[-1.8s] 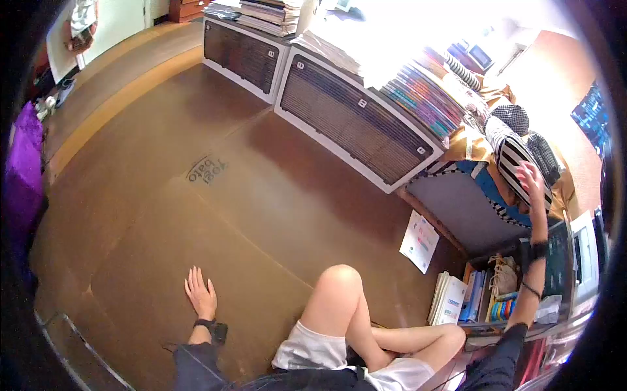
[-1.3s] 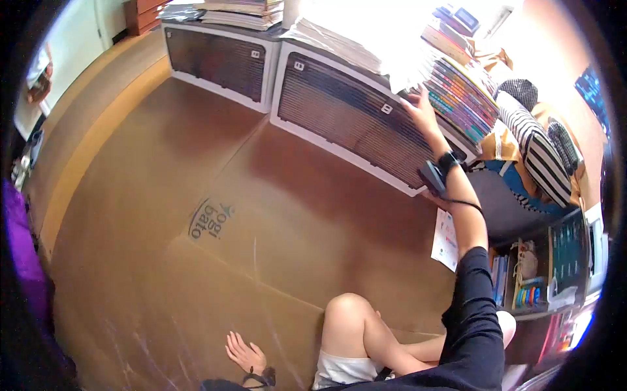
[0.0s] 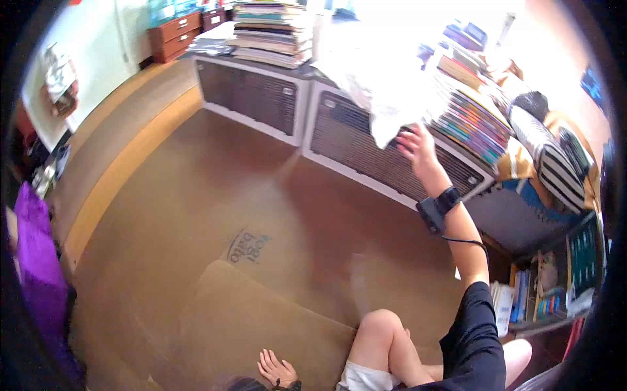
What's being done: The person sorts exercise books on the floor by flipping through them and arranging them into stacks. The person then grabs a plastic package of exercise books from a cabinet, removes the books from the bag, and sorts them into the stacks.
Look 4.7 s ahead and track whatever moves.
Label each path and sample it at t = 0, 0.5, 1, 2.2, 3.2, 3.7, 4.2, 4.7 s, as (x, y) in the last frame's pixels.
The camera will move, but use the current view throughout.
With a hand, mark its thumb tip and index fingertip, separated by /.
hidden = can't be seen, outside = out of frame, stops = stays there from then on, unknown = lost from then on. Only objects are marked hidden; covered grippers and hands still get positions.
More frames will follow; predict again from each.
clear plastic bag: (392, 88) (373, 77) (376, 88) (393, 262) (473, 311) (472, 315) (479, 322) (478, 342)
stack of TANGDU exercise books: hidden (383, 81) (387, 90) (376, 259) (444, 307) (444, 307) (444, 307) (445, 323)
left hand: (285, 360)/(270, 350) (282, 362)/(267, 353) (282, 362)/(268, 353) (285, 361)/(273, 353) (465, 299)/(462, 296) (450, 351)/(443, 354) (450, 347)/(450, 353) (445, 366)/(443, 373)
right hand: (413, 121)/(409, 126) (383, 94)/(375, 98) (396, 106)/(383, 106) (413, 269)/(405, 264) (471, 323)/(468, 321) (455, 340)/(452, 343) (460, 342)/(456, 345) (448, 365)/(440, 369)

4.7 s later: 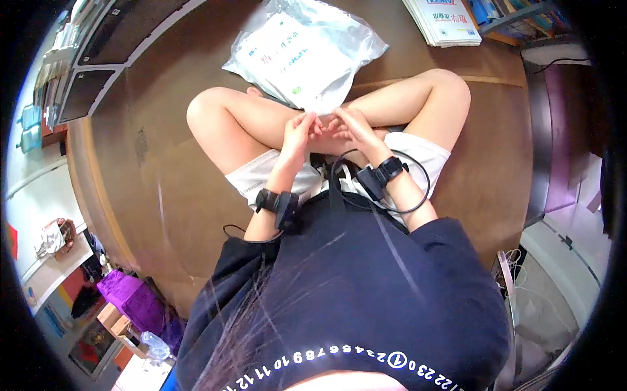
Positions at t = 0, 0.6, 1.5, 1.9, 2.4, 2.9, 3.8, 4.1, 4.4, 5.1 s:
clear plastic bag: (304, 54) (307, 51) (310, 50) (297, 58) (280, 65) (276, 67) (295, 56) (291, 52) (282, 55) (268, 61)
left hand: (313, 113)/(320, 125) (317, 118)/(318, 131) (322, 119)/(320, 118) (320, 117)/(319, 117) (317, 115)/(312, 114) (312, 115)/(311, 112) (341, 94)/(339, 82) (358, 65)/(348, 63) (355, 57)/(348, 60) (347, 36)/(343, 44)
right hand: (334, 109)/(328, 119) (331, 105)/(331, 115) (329, 113)/(328, 122) (330, 113)/(331, 125) (333, 95)/(337, 106) (363, 62)/(363, 66) (353, 79)/(354, 87) (353, 81)/(356, 80) (349, 83)/(354, 86) (349, 88)/(356, 89)

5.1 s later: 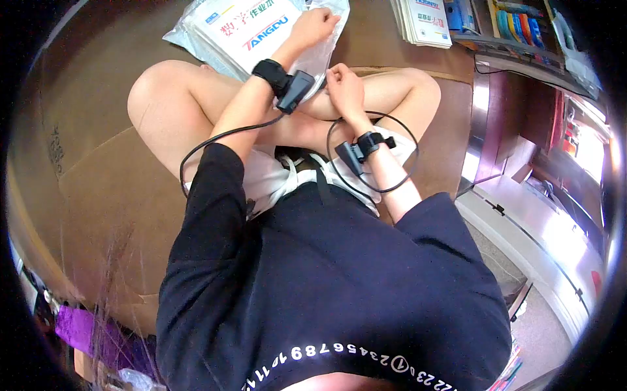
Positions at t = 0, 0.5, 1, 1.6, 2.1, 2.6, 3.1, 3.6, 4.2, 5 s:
clear plastic bag: (260, 31) (264, 33) (262, 34) (262, 33) (258, 33) (259, 33) (278, 25) (282, 30) (281, 21) (309, 16)
stack of TANGDU exercise books: (257, 29) (257, 32) (258, 31) (258, 30) (256, 29) (254, 29) (264, 28) (268, 30) (260, 27) (284, 23)
left hand: (339, 17)/(327, 24) (342, 41)/(325, 41) (340, 37)/(331, 40) (346, 36)/(335, 36) (342, 30)/(330, 29) (327, 29)/(313, 30) (316, 95)/(306, 88) (312, 95)/(311, 92) (311, 91)/(304, 90) (303, 65)/(296, 71)
right hand: (327, 73)/(332, 74) (329, 54)/(327, 56) (335, 52)/(333, 58) (338, 47)/(333, 53) (324, 66)/(320, 70) (319, 76)/(314, 85) (321, 78)/(318, 88) (325, 73)/(321, 84) (371, 29)/(365, 39) (335, 67)/(337, 60)

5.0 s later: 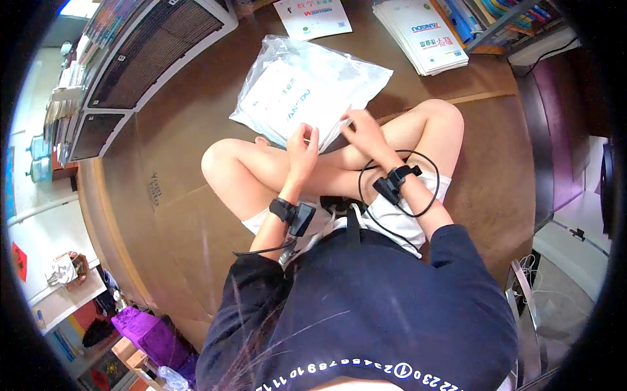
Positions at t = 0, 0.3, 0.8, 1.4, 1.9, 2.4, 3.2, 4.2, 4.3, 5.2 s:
clear plastic bag: (309, 90) (306, 92) (309, 92) (320, 94) (322, 93) (319, 94) (320, 97) (316, 101) (310, 101) (200, 126)
stack of TANGDU exercise books: (292, 101) (286, 106) (293, 106) (285, 107) (276, 109) (283, 109) (275, 110) (281, 114) (289, 118) (344, 108)
left hand: (316, 129)/(312, 135) (305, 133)/(305, 140) (263, 93)/(263, 94) (247, 85)/(244, 90) (248, 88)/(247, 93) (243, 93)/(241, 95) (245, 105)/(244, 104) (238, 99)/(236, 99) (236, 94)/(233, 96) (155, 178)/(156, 180)
right hand: (343, 125)/(347, 118) (335, 129)/(335, 122) (331, 108)/(336, 101) (317, 105)/(334, 102) (307, 99)/(319, 106) (333, 91)/(326, 96) (313, 114)/(310, 111) (320, 113)/(322, 111) (330, 119)/(332, 115) (393, 104)/(396, 97)

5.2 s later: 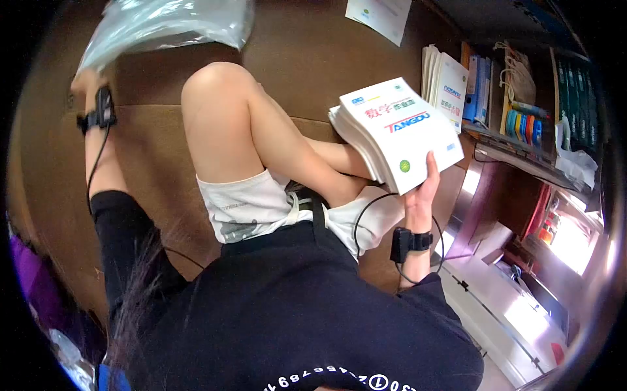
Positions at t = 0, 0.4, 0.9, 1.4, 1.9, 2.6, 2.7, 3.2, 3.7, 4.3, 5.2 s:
clear plastic bag: (168, 24) (83, 130) (100, 127) (106, 127) stops
stack of TANGDU exercise books: (400, 132) (402, 82) (370, 89) (384, 98) (365, 86) (356, 83) (357, 83) (356, 79) (354, 81) stops
WZUOYEBEN math exercise book: (380, 16) (380, 16) (380, 16) (380, 16) (380, 16) (380, 16) (380, 16) (384, 6) (383, 6) (470, 94) (467, 209)
white exercise book with black title: hidden hidden outside outside outside outside outside outside (355, 8) (423, 94) (457, 190)
left hand: (89, 69)/(87, 72) (139, 238)/(139, 235) (133, 141)/(140, 135) (337, 103)/(326, 84) (337, 91)/(314, 85) (335, 98)/(318, 83) (337, 98)/(319, 82) (338, 98)/(320, 80) (337, 97)/(318, 80) (351, 94)/(356, 94) (435, 216)/(436, 200)
right hand: (430, 153)/(424, 143) (419, 112)/(415, 104) (362, 122)/(351, 117) (397, 114)/(392, 110) (394, 103)/(379, 103) (413, 72)/(405, 74) (412, 59)/(406, 61) (390, 32)/(394, 40) (394, 19)/(392, 20) (481, 129)/(474, 123) (458, 240)/(455, 233)

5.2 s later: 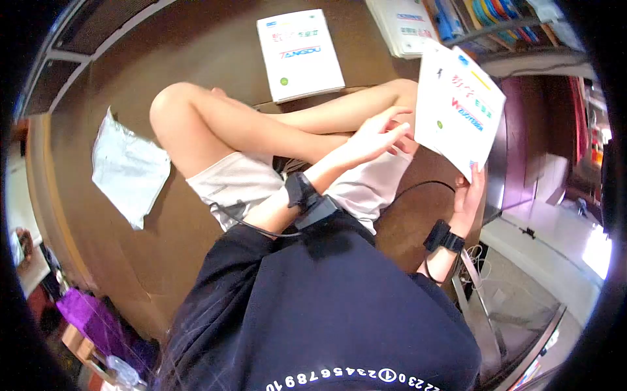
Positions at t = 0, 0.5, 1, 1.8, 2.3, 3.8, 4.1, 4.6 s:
WZUOYEBEN math exercise book: (464, 113) (450, 133) (465, 149) (448, 169) (454, 169) stops
white exercise book with black title: (428, 90) (434, 117) (445, 125) stops
left hand: (409, 127)/(411, 114) (329, 116)/(329, 109) (352, 97)/(350, 92) (287, 90)/(273, 79) (287, 90)/(270, 80) (302, 93)/(279, 78) (304, 92)/(284, 75) (304, 90)/(283, 74)
right hand: (478, 161)/(474, 155) (441, 157)/(436, 156) (463, 179)/(458, 175) (441, 196)/(443, 197) (467, 135)/(470, 130) (341, 72)/(349, 72) (346, 68)/(353, 68) (342, 63)/(348, 60)

